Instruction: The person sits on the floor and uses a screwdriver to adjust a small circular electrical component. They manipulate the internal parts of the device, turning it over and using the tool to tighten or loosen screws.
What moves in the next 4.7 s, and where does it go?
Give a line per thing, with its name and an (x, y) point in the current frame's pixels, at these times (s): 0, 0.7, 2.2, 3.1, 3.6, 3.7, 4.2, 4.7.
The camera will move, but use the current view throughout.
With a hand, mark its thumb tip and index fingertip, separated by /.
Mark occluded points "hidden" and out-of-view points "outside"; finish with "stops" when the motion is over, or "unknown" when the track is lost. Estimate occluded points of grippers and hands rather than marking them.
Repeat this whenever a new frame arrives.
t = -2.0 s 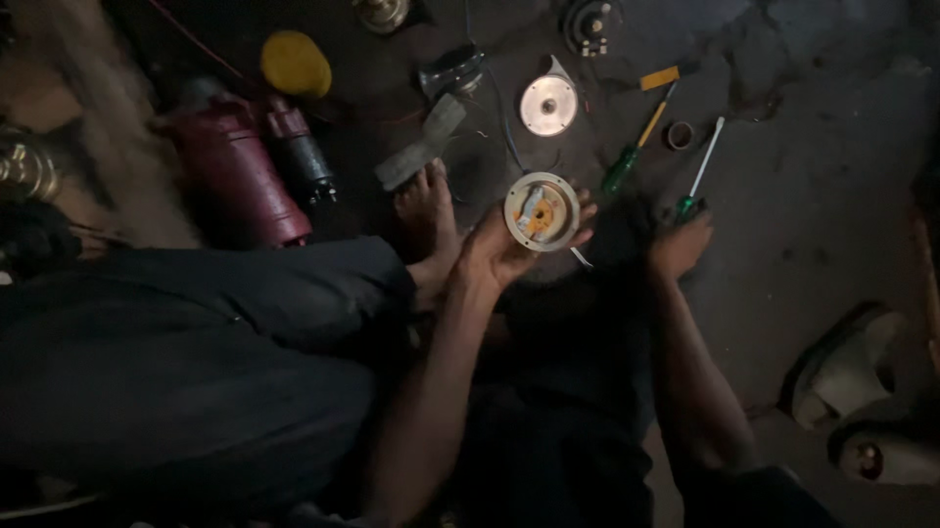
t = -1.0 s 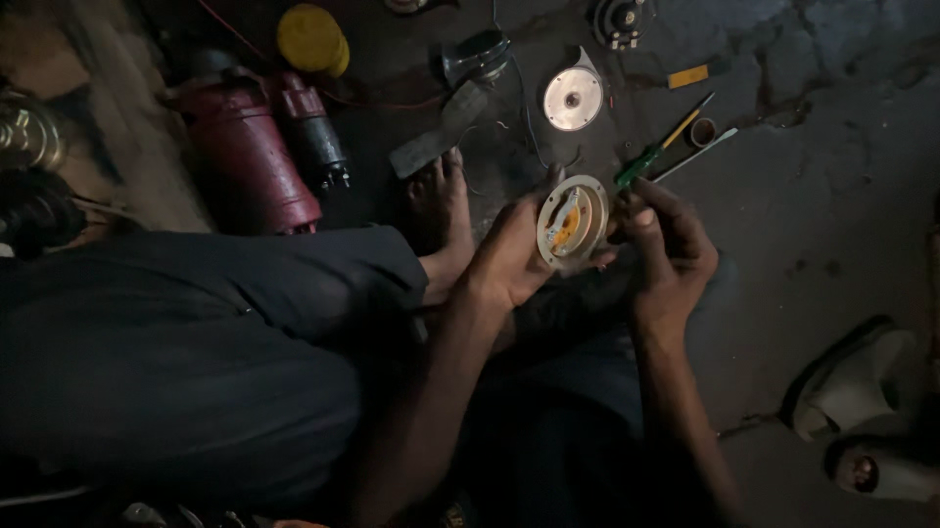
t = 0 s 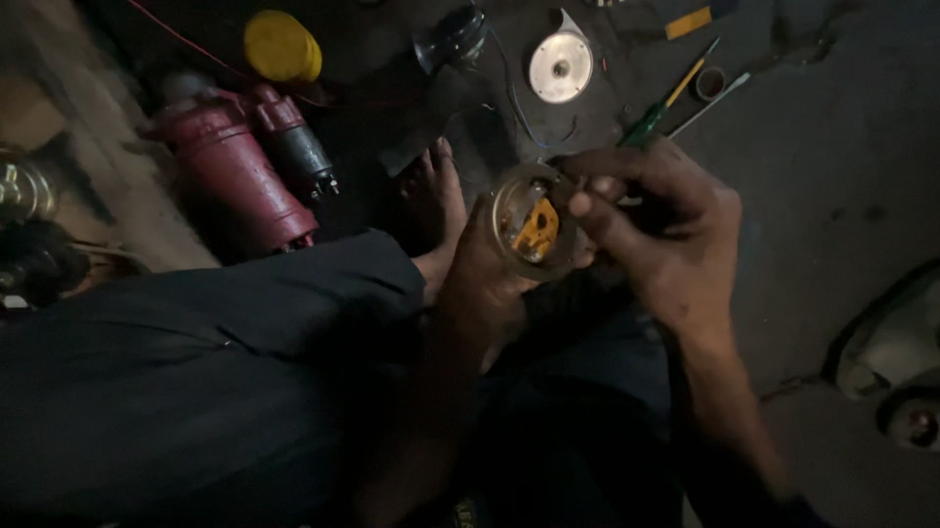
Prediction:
round metal horn housing: (535, 220) (539, 182) (482, 71) (488, 102) (489, 110) (485, 113) (488, 128) (498, 126)
blue wire: (508, 82) (508, 82) (508, 82) (508, 82) (508, 82) (508, 82) (508, 82) outside
left hand: (542, 257)/(566, 188) (505, 141)/(531, 149) (473, 128)/(463, 54) (495, 168)/(500, 83) (500, 175)/(506, 82) (504, 172)/(512, 80) (502, 176)/(484, 82) (505, 185)/(479, 73)
right hand: (583, 196)/(590, 170) (560, 154)/(532, 139) (590, 167)/(580, 150) (542, 196)/(530, 183) (537, 203)/(527, 187) (538, 206)/(523, 195) (579, 89)/(595, 99) (587, 70)/(588, 72)

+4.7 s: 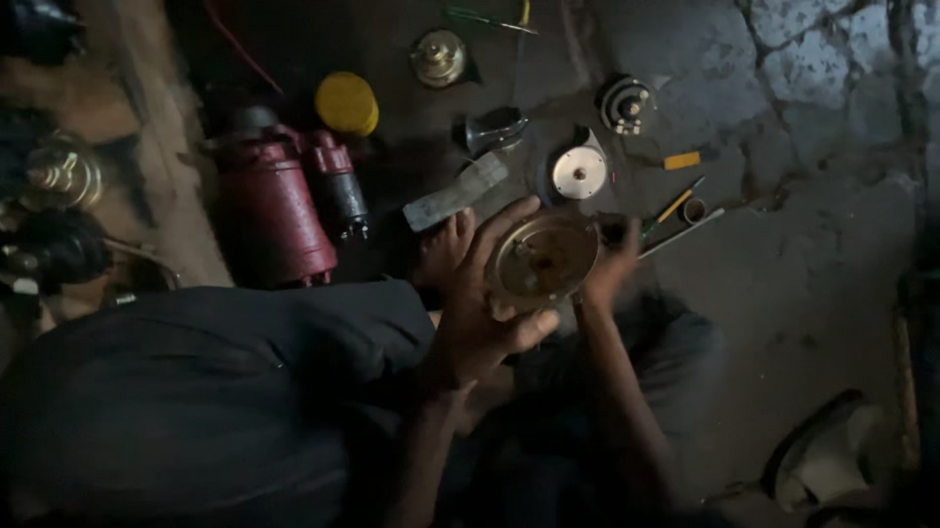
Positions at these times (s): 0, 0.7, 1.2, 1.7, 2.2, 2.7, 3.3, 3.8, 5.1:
round metal horn housing: (545, 260) (541, 233) (528, 224) (518, 216) (515, 211) (512, 208) (507, 204) (539, 243) (536, 247)
blue wire: (519, 66) hidden (280, 108) (282, 94) (284, 87) (297, 78) (296, 81) (396, 98) (449, 124)
red wire with dark end: (267, 81) (267, 81) (267, 81) (267, 81) (267, 81) (267, 81) (267, 81) (267, 81) (380, 142)
left hand: (550, 316)/(530, 208) (546, 284)/(534, 188) (529, 273)/(520, 181) (517, 262)/(516, 176) (513, 257)/(512, 172) (511, 253)/(512, 170) (502, 249)/(510, 168) (522, 281)/(533, 175) (518, 227)/(508, 200)
right hand: (599, 206)/(600, 208) (601, 274)/(607, 265) (586, 263)/(593, 251) (574, 256)/(579, 246) (568, 256)/(573, 251) (569, 252)/(574, 241) (560, 253)/(565, 240) (604, 209)/(613, 200) (556, 209)/(556, 200)

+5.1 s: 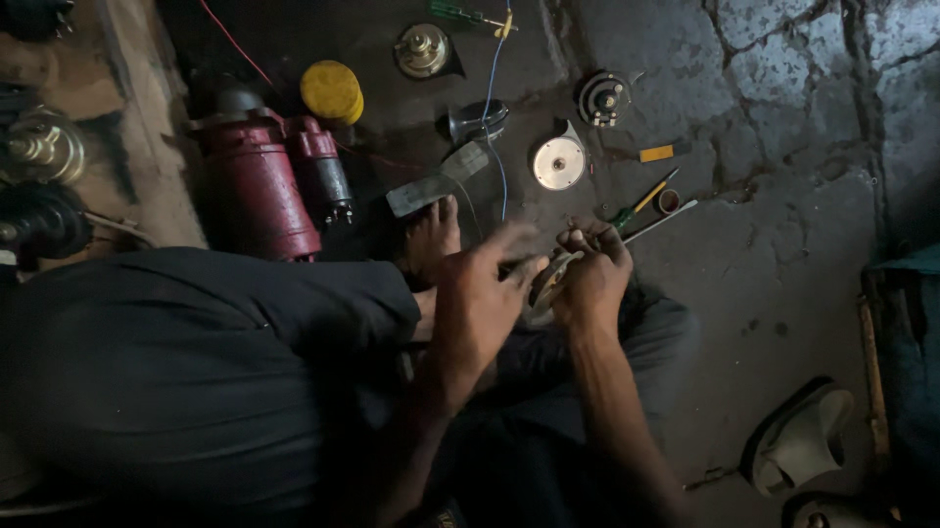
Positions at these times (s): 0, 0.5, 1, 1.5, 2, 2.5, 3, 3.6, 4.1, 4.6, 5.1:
round metal horn housing: (554, 279) (551, 276) (556, 269) (554, 264) (538, 253) (527, 259) (536, 262) stops
blue wire: (488, 139) (484, 140) (481, 137) (479, 134) (473, 133) (482, 133) (490, 133) (499, 132) stops
left hand: (544, 261)/(532, 229) (538, 279)/(537, 255) (538, 264)/(544, 245) (533, 264)/(538, 249) (542, 270)/(524, 234) (536, 263)/(508, 236) (546, 268)/(515, 243) (537, 270)/(508, 241) (544, 274)/(513, 247) stops
right hand: (576, 236)/(577, 225) (576, 228)/(575, 223) (580, 221)/(582, 214) (578, 220)/(581, 211) (571, 217)/(570, 207) (572, 208)/(574, 202) (578, 214)/(580, 208) (559, 235)/(551, 227) (553, 223)/(552, 215) (549, 229)/(544, 220) (551, 234)/(546, 230)

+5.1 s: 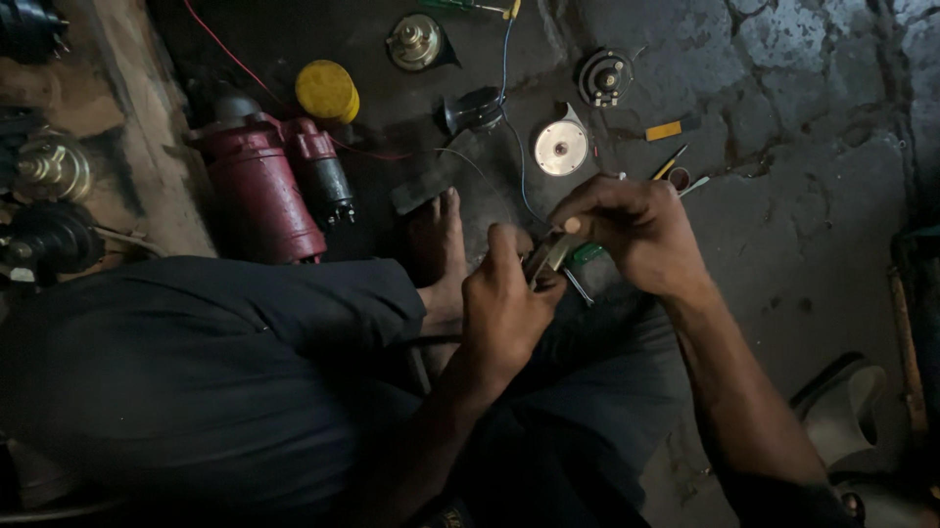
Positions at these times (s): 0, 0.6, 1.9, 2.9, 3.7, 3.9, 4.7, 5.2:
round metal horn housing: (548, 258) (548, 261) (561, 269) (571, 264) (598, 282) (601, 286) (605, 290) (597, 284)
blue wire: (508, 120) (508, 120) (514, 90) (505, 137) stops
left hand: (556, 268)/(525, 241) (563, 270)/(528, 243) (570, 274)/(536, 246) (585, 299)/(560, 240) (585, 281)/(577, 265) (590, 286)/(580, 267) stops
right hand: (566, 224)/(561, 220) (565, 222)/(558, 216) (574, 235)/(571, 228) (570, 266)/(574, 221) (628, 282)/(591, 237) (637, 277)/(586, 249) (639, 273)/(587, 267) (616, 288)/(585, 233)

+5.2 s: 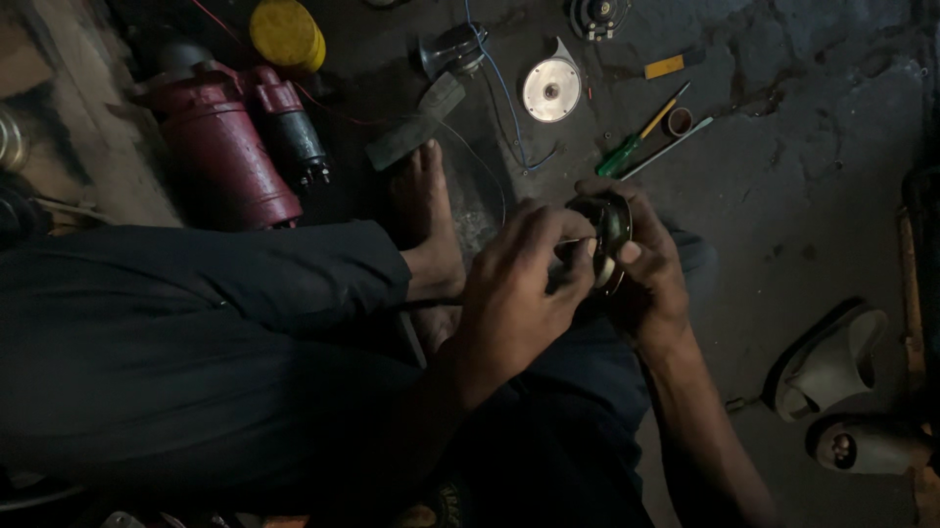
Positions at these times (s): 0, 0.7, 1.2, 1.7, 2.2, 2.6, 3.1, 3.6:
round metal horn housing: (605, 242) (594, 239) (626, 263) (617, 269) (602, 265) (637, 278) (617, 281) (642, 290)
red wire with dark end: (350, 120) (351, 127) (343, 127) (335, 133) (339, 133) (340, 125) (341, 126) (316, 103)
left hand: (591, 249)/(584, 223) (578, 239)/(581, 238) (567, 234)/(574, 224) (546, 218)/(549, 212) (564, 247)/(569, 234) (562, 232)/(552, 217) (583, 256)/(573, 240) (581, 241)/(574, 228)
right hand: (627, 245)/(590, 184) (602, 254)/(594, 183) (668, 237)/(619, 231) (572, 240)/(596, 212) (592, 249)/(601, 233) (618, 265)/(621, 236) (591, 264)/(607, 250) (616, 258)/(631, 234)

